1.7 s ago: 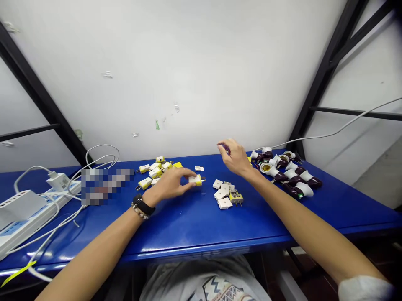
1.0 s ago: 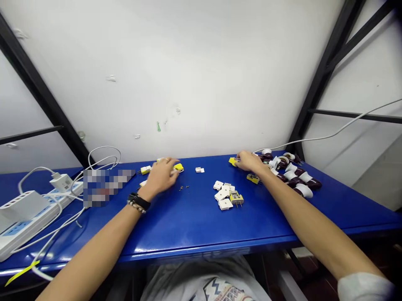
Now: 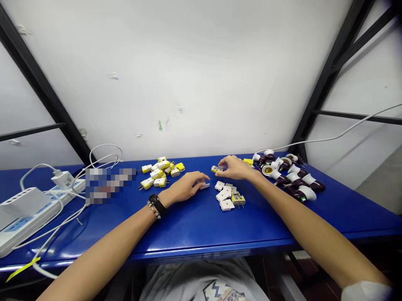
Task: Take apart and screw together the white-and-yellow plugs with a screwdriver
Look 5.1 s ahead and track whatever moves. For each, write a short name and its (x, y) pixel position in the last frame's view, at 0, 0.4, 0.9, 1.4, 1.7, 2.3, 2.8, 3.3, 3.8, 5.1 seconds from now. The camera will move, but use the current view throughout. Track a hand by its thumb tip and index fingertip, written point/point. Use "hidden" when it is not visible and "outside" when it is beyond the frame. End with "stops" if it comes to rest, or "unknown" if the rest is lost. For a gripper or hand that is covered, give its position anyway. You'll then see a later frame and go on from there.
small red-handled screwdriver: (222, 166) hidden hidden hidden hidden hidden (212, 173) (213, 176) (213, 177) (212, 161)
yellow plug body: (217, 170) (213, 173) (201, 190) stops
left hand: (205, 183)/(210, 180) (203, 187)/(206, 182) (197, 189)/(199, 187) (202, 193)/(200, 189) (203, 195)/(202, 191) (202, 195)/(205, 192) (188, 184)/(192, 181) (187, 187)/(187, 189) (187, 189)/(189, 189) (200, 179)/(197, 171)
right hand: (216, 174)/(219, 168) (213, 178)/(213, 169) (204, 198)/(199, 178) (205, 197)/(201, 179) (204, 199)/(200, 181) (204, 198)/(200, 182) (204, 187)/(204, 178) (204, 187)/(206, 180) (203, 188)/(206, 181) (214, 150)/(213, 157)

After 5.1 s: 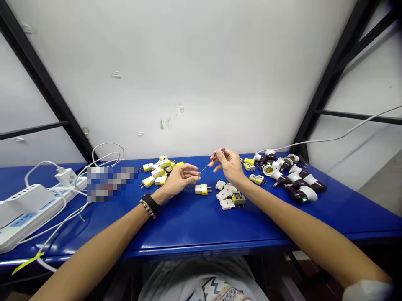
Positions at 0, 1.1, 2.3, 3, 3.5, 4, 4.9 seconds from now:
small red-handled screwdriver: (212, 161) (207, 169) (202, 170) (199, 170) (202, 172) (201, 172) (244, 163)
yellow plug body: (202, 191) (202, 191) (202, 191) (202, 191) (202, 192) (203, 192) (188, 169)
white plug cover: (200, 187) (200, 187) (200, 188) (200, 189) (200, 190) (201, 190) (185, 167)
left hand: (201, 178)/(197, 170) (201, 177)/(202, 177) (201, 182)/(200, 189) (199, 183)/(201, 188) (200, 184)/(204, 188) (199, 184)/(205, 188) (188, 171)/(188, 165)
right hand: (215, 149)/(214, 156) (205, 161)/(206, 167) (199, 168)/(197, 165) (197, 170)/(199, 170) (198, 168)/(197, 165) (198, 167)/(197, 167) (242, 171)/(247, 168)

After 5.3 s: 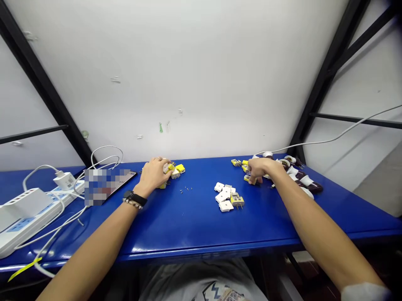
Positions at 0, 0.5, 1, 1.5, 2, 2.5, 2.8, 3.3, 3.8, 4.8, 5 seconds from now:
small red-handled screwdriver: hidden hidden hidden hidden hidden hidden hidden (212, 181) (212, 170) (209, 160) (210, 160)
yellow plug body: (251, 178) (219, 176) (209, 180) (201, 187) stops
white plug cover: (220, 197) (220, 197) (209, 193) (201, 183) (200, 186) stops
left hand: (172, 169)/(170, 163) (209, 202)/(222, 196) (204, 195)/(208, 192) (194, 187)/(200, 183) (195, 189)/(200, 186) (202, 190)/(206, 189) (201, 188)/(206, 182) (182, 181)/(184, 177) (184, 185)/(186, 189) (195, 172)/(195, 169) (196, 173)/(196, 171)
right hand: (252, 185)/(253, 181) (218, 179)/(218, 173) (210, 183)/(209, 178) (207, 190)/(200, 181) (205, 193)/(206, 185) (205, 196)/(209, 190) (206, 197)/(209, 189) (206, 193)/(206, 186) (206, 173)/(204, 173) (216, 149)/(217, 154) (213, 150)/(215, 155)

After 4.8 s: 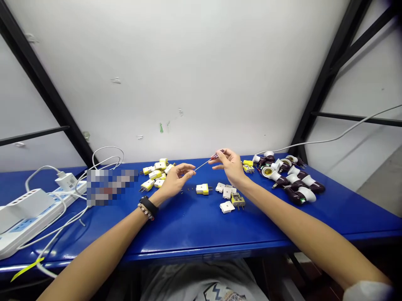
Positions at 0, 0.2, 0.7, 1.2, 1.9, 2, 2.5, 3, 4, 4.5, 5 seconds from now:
small red-handled screwdriver: (210, 161) (210, 160) (210, 164) (206, 171) (205, 170) (204, 170) (202, 170) (204, 173) (230, 146) hidden hidden
yellow plug body: (203, 191) (203, 191) (203, 191) (203, 191) (205, 192) (205, 191) (204, 192) (205, 192) (204, 191) (172, 167) (174, 168)
white plug cover: (201, 188) (201, 188) (201, 188) (201, 188) (202, 190) (202, 190) (202, 189) (202, 190) (202, 188) (170, 166) (172, 167)
yellow plug body: (249, 169) (249, 169) (249, 169) (249, 169) (249, 169) (249, 169) (249, 169) (249, 169) (245, 168) (244, 168) (216, 176)
left hand: (196, 172)/(196, 169) (196, 173)/(197, 171) (200, 178)/(204, 173) (202, 182)/(205, 182) (205, 184)/(206, 185) (204, 183)/(205, 187) (203, 183)/(203, 188) (200, 184)/(205, 188) (202, 190)/(204, 184) (173, 169)/(174, 164) (187, 179)/(191, 178)
right hand: (216, 149)/(217, 154) (214, 150)/(215, 155) (210, 157)/(210, 160) (204, 164)/(204, 167) (198, 170)/(203, 171) (198, 170)/(200, 167) (198, 169)/(197, 166) (199, 168)/(198, 171) (226, 147)/(224, 145) (242, 171)/(243, 167) (217, 178)/(216, 175)

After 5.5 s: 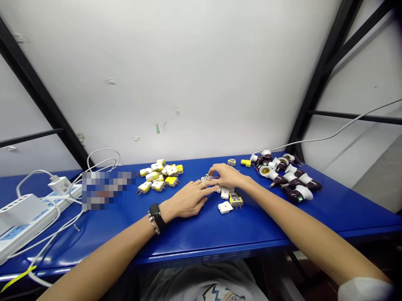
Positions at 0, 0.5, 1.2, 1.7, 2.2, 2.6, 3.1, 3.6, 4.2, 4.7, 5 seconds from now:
small red-handled screwdriver: hidden hidden hidden hidden (210, 175) (211, 165) (208, 160) (207, 161) (207, 162) (204, 170) (203, 170)
yellow plug body: (208, 179) (208, 180) (201, 188) stops
white plug cover: (217, 189) (205, 189) (199, 185) stops
left hand: (205, 198)/(220, 189) (203, 194)/(207, 195) (197, 189)/(202, 187) (198, 190)/(204, 189) (185, 184)/(190, 184) (187, 189)/(186, 192) (191, 171)/(194, 174) (193, 168)/(191, 171) (196, 171)/(194, 170) (199, 177)/(201, 179) (202, 181)/(202, 182)
right hand: (211, 181)/(208, 176) (209, 182)/(207, 179) (204, 193)/(201, 180) (204, 193)/(200, 185) (203, 185)/(201, 180) (205, 167)/(203, 168) (214, 149)/(218, 153) (211, 152)/(215, 156) (210, 153)/(213, 157) (203, 162)/(202, 161) (200, 165)/(200, 164)

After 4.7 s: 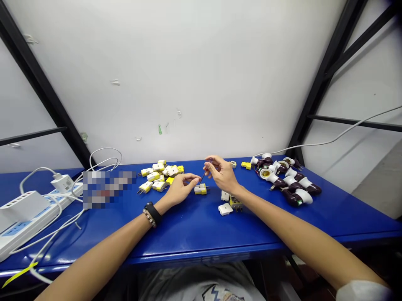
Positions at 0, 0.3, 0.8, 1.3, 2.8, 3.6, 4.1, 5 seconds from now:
small red-handled screwdriver: (205, 171) (204, 171) (202, 171) (202, 172) (201, 176) (201, 175) (201, 175) (228, 148)
left hand: (200, 178)/(202, 181) (202, 182)/(203, 183) (201, 183)/(203, 185) (201, 184)/(202, 187) (198, 185)/(203, 189) (197, 186)/(202, 189) (198, 186)/(204, 189) (200, 193)/(201, 190)
right hand: (205, 163)/(203, 162) (201, 166)/(201, 165) (199, 169)/(198, 167) (196, 170)/(198, 171) (198, 168)/(196, 169) (197, 169)/(194, 171) (198, 168)/(197, 172) (221, 147)/(220, 148)

